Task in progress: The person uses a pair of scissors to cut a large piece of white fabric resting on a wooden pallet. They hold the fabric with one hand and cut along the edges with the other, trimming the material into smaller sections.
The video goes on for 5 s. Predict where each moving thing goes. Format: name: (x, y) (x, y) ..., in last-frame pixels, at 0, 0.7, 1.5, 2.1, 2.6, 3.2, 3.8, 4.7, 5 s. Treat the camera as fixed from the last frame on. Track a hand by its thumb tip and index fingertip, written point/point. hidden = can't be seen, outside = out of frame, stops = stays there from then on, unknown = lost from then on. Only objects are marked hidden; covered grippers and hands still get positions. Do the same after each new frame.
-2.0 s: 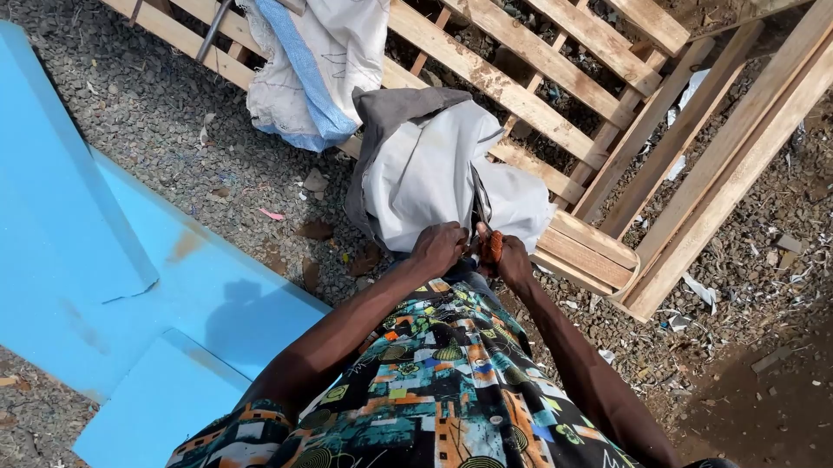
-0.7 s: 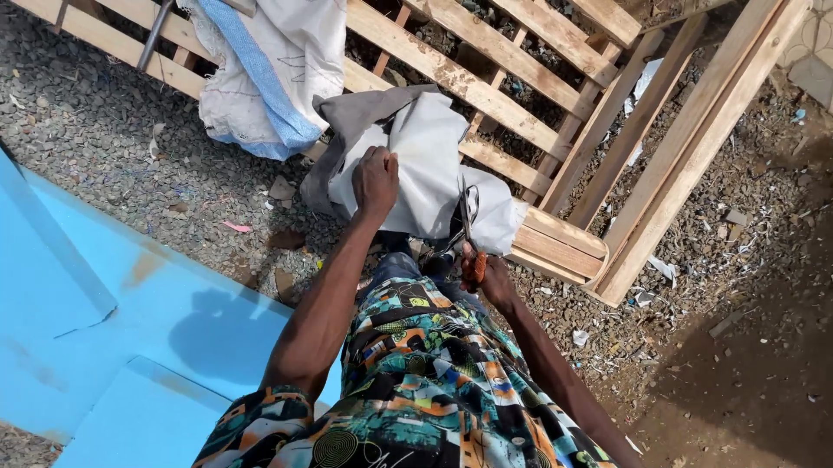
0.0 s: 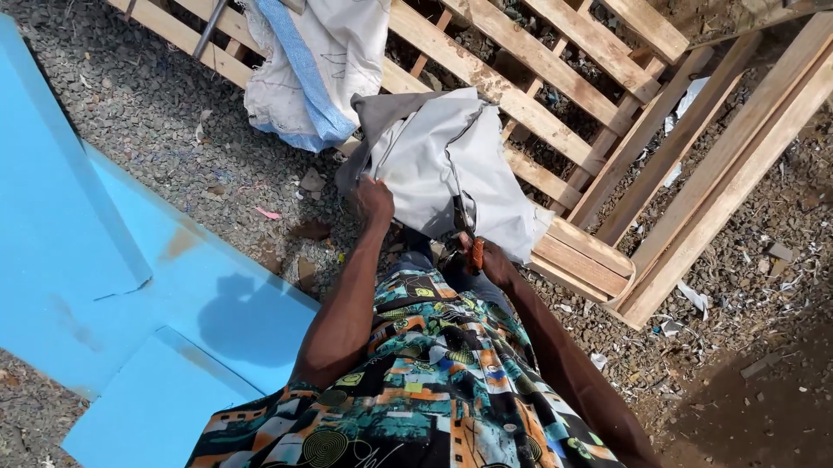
orange-handled scissors: (467, 231) (478, 237) (507, 260) (531, 174) (617, 194) (613, 236) (547, 279) (543, 255) (544, 249)
large white and grey fabric: (429, 162) (428, 162) (450, 176) (440, 167) (490, 179) (480, 185) (480, 190) (483, 189) (476, 186)
left hand: (380, 179)/(372, 177) (455, 205)/(452, 206) (460, 222)/(460, 226) (450, 227)/(441, 222) (459, 149)/(447, 143) (518, 243)/(512, 222) (517, 238)/(508, 239) (521, 242)/(512, 244) (521, 239)/(514, 243)
right hand: (461, 242)/(462, 262) (477, 246)/(476, 265) (504, 278)/(515, 301) (514, 205)/(534, 185) (602, 217)/(607, 210) (592, 256)/(599, 259) (551, 283)/(536, 315) (528, 274)/(530, 293) (536, 258)/(522, 277)

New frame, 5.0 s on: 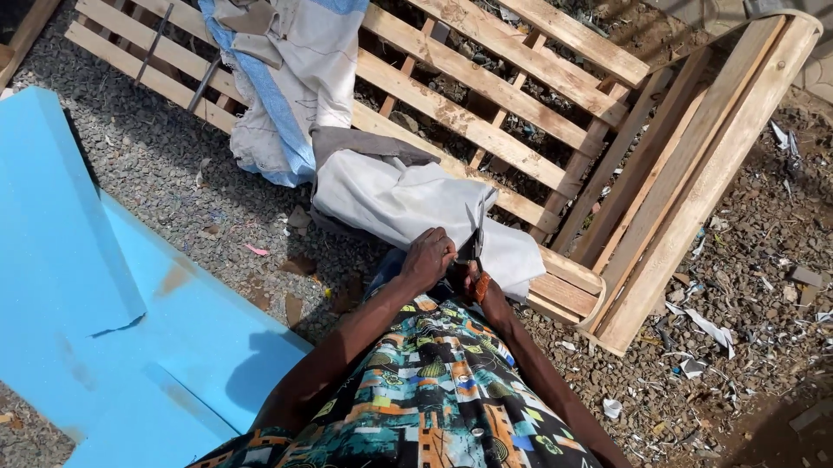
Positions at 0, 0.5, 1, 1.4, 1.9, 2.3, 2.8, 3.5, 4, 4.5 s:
orange-handled scissors: (476, 256) (481, 236) (488, 234) (496, 235) (502, 228) (489, 234) (491, 224) (495, 209) (490, 217) (491, 197)
large white and grey fabric: (406, 198) (398, 196) (409, 196) (422, 198) (421, 203) (419, 202) (416, 189) (415, 183) (407, 178) (402, 179)
left hand: (457, 249)/(449, 253) (452, 256)/(447, 258) (451, 267)/(444, 270) (444, 279)/(436, 280) (436, 282)/(429, 284) (435, 277)/(429, 282) (446, 269)/(431, 261) (479, 198)/(482, 198) stops
right hand: (465, 265)/(460, 288) (455, 272)/(471, 245) (474, 247)/(463, 267) (502, 234)/(471, 260) (491, 234)/(472, 259) (476, 247)/(469, 265) (477, 234)/(477, 259) (490, 222)/(480, 254) (482, 222)/(476, 256) (483, 210)/(473, 239)

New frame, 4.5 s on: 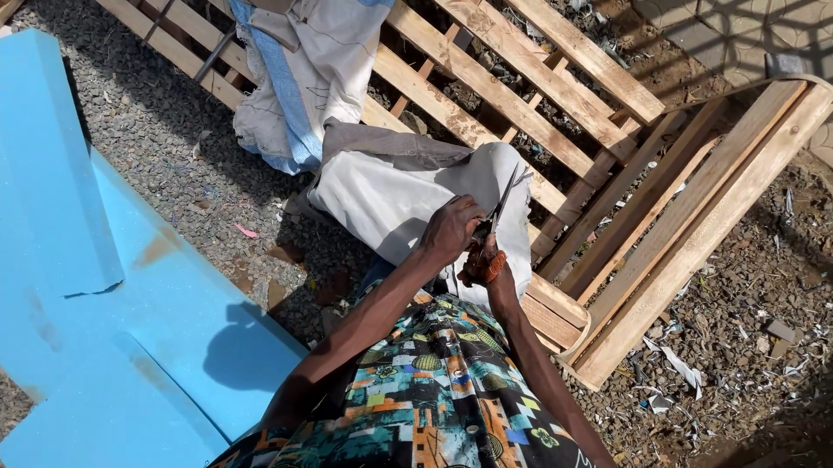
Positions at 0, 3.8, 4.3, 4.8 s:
large white and grey fabric: (406, 192) (418, 218) (406, 194) (409, 195)

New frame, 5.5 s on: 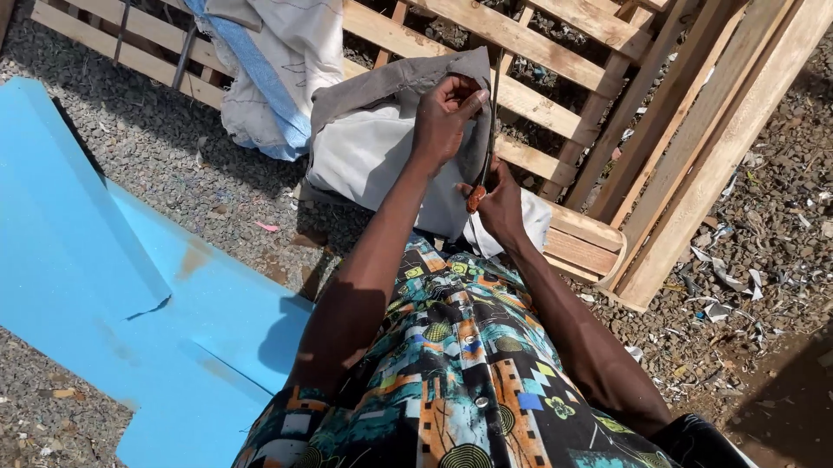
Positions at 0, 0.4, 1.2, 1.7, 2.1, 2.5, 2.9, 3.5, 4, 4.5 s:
orange-handled scissors: (487, 156) (528, 127) outside (497, 117) (473, 189) outside (578, 119) (549, 144) (484, 243) (483, 245)
large white and grey fabric: (391, 143) (407, 158) (423, 115) (385, 162) (384, 154) (369, 35) (426, 119) (418, 157) (413, 170) (435, 199)
left hand: (484, 95)/(478, 92) (360, 169)/(355, 174) (379, 200)/(385, 203) (341, 217)/(351, 223) (298, 166)/(330, 152) outside (315, 177)/(309, 193) (400, 231)/(404, 219) (385, 240)/(396, 232) (479, 292)/(457, 261)
right hand: (456, 184)/(479, 168) (498, 163)/(508, 157) outside (467, 143)/(491, 162) (454, 206)/(455, 238) outside/(598, 28) (540, 145)/(554, 159) (519, 163)/(532, 182) (457, 258)/(466, 264) (462, 278)/(473, 273)

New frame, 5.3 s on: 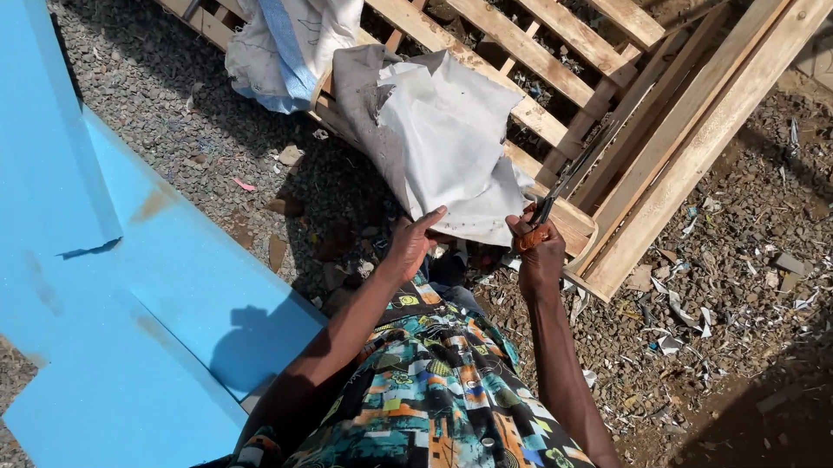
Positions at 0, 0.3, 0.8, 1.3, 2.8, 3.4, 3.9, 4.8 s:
orange-handled scissors: (547, 205) (567, 210) (554, 240) (555, 239) (534, 249) (658, 153) (584, 273) (751, 157)
large white and grey fabric: (440, 143) (441, 139) (454, 156) (471, 162) (449, 161) (501, 116) (492, 166) (532, 63)
left hand: (442, 212)/(422, 211) (436, 200)/(427, 207) (464, 239)/(460, 235) (465, 254)/(450, 245) (420, 139)/(386, 129) (403, 84)/(430, 51) (453, 159)/(484, 161) outside
right hand: (509, 220)/(520, 225) (523, 225)/(542, 227) (521, 258)/(532, 256) (528, 265)/(542, 261) (518, 271)/(521, 266) (618, 162)/(634, 160) (558, 301)/(564, 286) (689, 159)/(710, 163)

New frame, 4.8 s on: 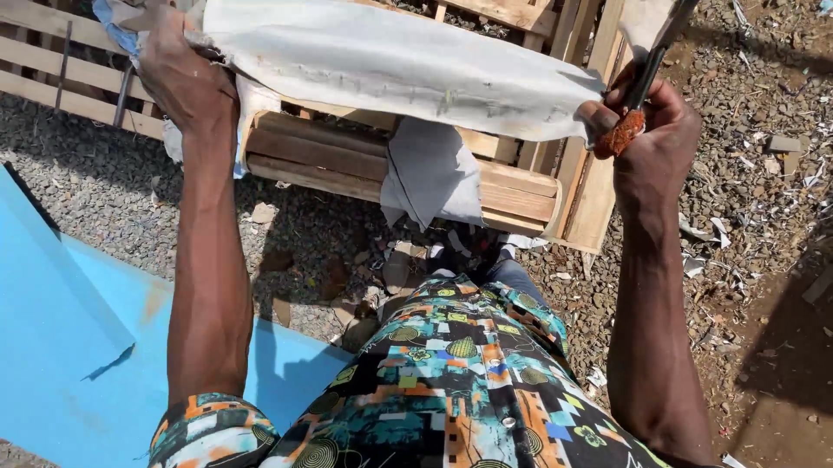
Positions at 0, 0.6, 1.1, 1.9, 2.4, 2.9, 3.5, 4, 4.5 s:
orange-handled scissors: (643, 85) (517, 223) (543, 275) (515, 312) (509, 303) (506, 292) (501, 282) (487, 271) (488, 264)
large white and grey fabric: (404, 68) (379, 175) (385, 183) (394, 187) (394, 186) (392, 182) (389, 179) (385, 182) (390, 186)
left hand: (189, 19)/(196, 27) (434, 256)/(419, 261) (484, 272)/(479, 265) (479, 277)/(467, 266) (483, 275)/(473, 269) (481, 275)/(482, 277) (479, 277)/(480, 272) (475, 279)/(460, 284) (473, 291)/(458, 295)
right hand: (586, 106)/(608, 104) (506, 246)/(509, 248) (537, 303)/(548, 314) (521, 325)/(516, 353) (515, 321)/(523, 346) (516, 309)/(524, 331) (512, 299)/(521, 326) (489, 282)/(492, 312) (489, 268)/(489, 304)

